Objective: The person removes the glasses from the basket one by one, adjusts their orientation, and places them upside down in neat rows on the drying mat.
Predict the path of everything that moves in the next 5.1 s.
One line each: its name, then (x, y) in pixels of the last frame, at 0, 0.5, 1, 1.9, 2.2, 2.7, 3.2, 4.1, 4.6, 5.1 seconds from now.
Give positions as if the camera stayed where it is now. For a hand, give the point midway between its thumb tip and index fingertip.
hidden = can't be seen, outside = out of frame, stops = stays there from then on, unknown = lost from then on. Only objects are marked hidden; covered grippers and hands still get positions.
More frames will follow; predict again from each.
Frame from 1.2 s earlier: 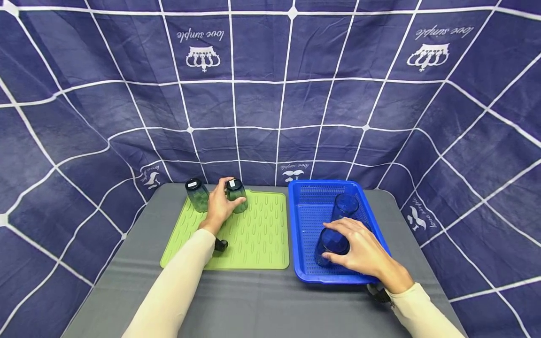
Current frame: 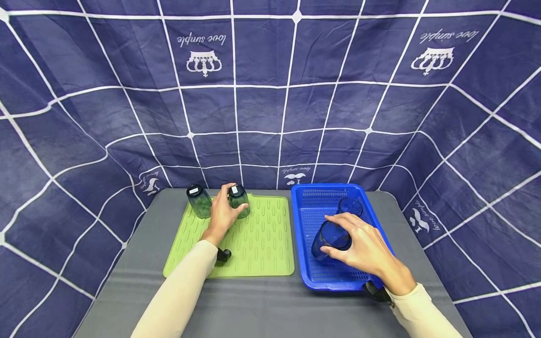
translucent blue-grey glass: (330, 240) (325, 231) (324, 227) (316, 225) (313, 225) (310, 224) (298, 226) (294, 225) stops
left hand: (236, 195) (236, 195) (234, 195) (245, 204) (259, 211) (269, 217) (273, 224) (279, 227) stops
right hand: (323, 236) (318, 227) (319, 223) (315, 221) stops

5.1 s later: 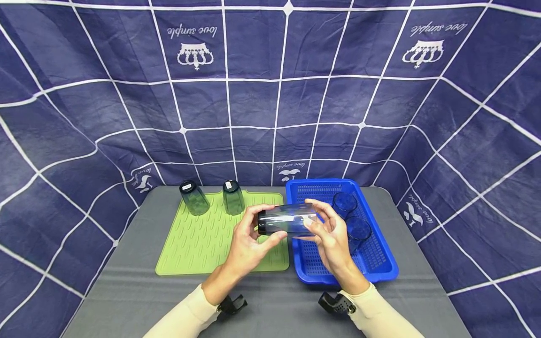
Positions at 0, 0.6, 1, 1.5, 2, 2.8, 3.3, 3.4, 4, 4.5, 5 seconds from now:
translucent blue-grey glass: (286, 222) (286, 221) (279, 218) (268, 211) (263, 206) (256, 196) (257, 195) (257, 195) (264, 197) (267, 199) (268, 199)
left hand: (275, 222) (276, 224) (269, 222) (259, 214) (253, 206) (250, 193) (252, 189) (252, 190) (261, 191) (264, 192) (266, 190)
right hand: (304, 214) (304, 214) (312, 211) (330, 208) (341, 214) (350, 221) (347, 225) (346, 225) (352, 230) stops

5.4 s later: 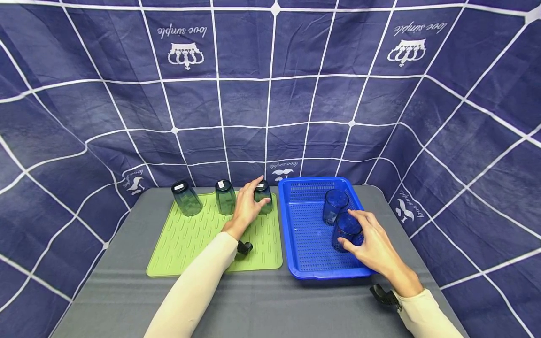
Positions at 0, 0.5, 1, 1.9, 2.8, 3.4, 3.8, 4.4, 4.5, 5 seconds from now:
translucent blue-grey glass: (347, 231) (347, 231) (347, 231) (344, 233) (331, 221) (324, 219) (318, 222) (306, 228) (304, 230) (292, 236)
left hand: (263, 188) (264, 188) (264, 189) (264, 190) (258, 190) (251, 193) (250, 202) (248, 212) (249, 214) (255, 221)
right hand: (344, 228) (343, 227) (343, 227) (343, 226) (336, 217) (330, 217) (327, 219) (319, 226) (317, 227) (308, 231)

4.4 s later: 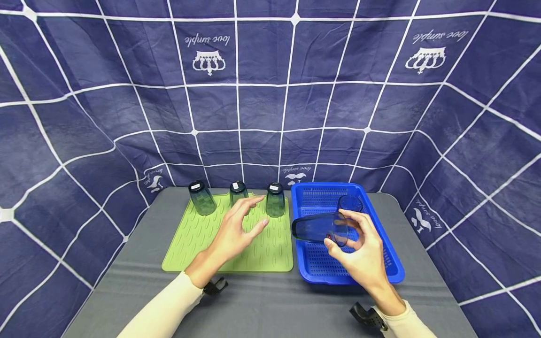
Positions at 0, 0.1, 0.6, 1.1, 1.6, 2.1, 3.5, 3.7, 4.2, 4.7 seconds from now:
translucent blue-grey glass: (320, 228) (318, 230) (305, 235) (298, 233) (293, 232) (293, 232) (292, 235) (291, 234) (282, 230) (264, 223)
left hand: (262, 212) (263, 215) (268, 222) (273, 223) (283, 227) (288, 232) (287, 238) (286, 238) (275, 235) (256, 228)
right hand: (332, 229) (330, 230) (321, 234) (317, 230) (314, 230) (314, 230) (314, 233) (312, 233) (314, 228) (326, 225)

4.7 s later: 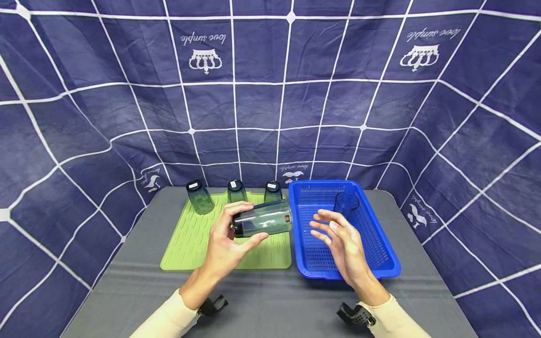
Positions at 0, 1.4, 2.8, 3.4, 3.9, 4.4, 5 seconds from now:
translucent blue-grey glass: (262, 220) (238, 215) (210, 216) (203, 220) (199, 221) (195, 223) (192, 222)
left hand: (255, 225) (227, 217) (197, 216) (193, 218) (191, 217) (189, 213) (187, 211)
right hand: (323, 221) (353, 209) (360, 193) (354, 190) (348, 188) (344, 191) (339, 195)

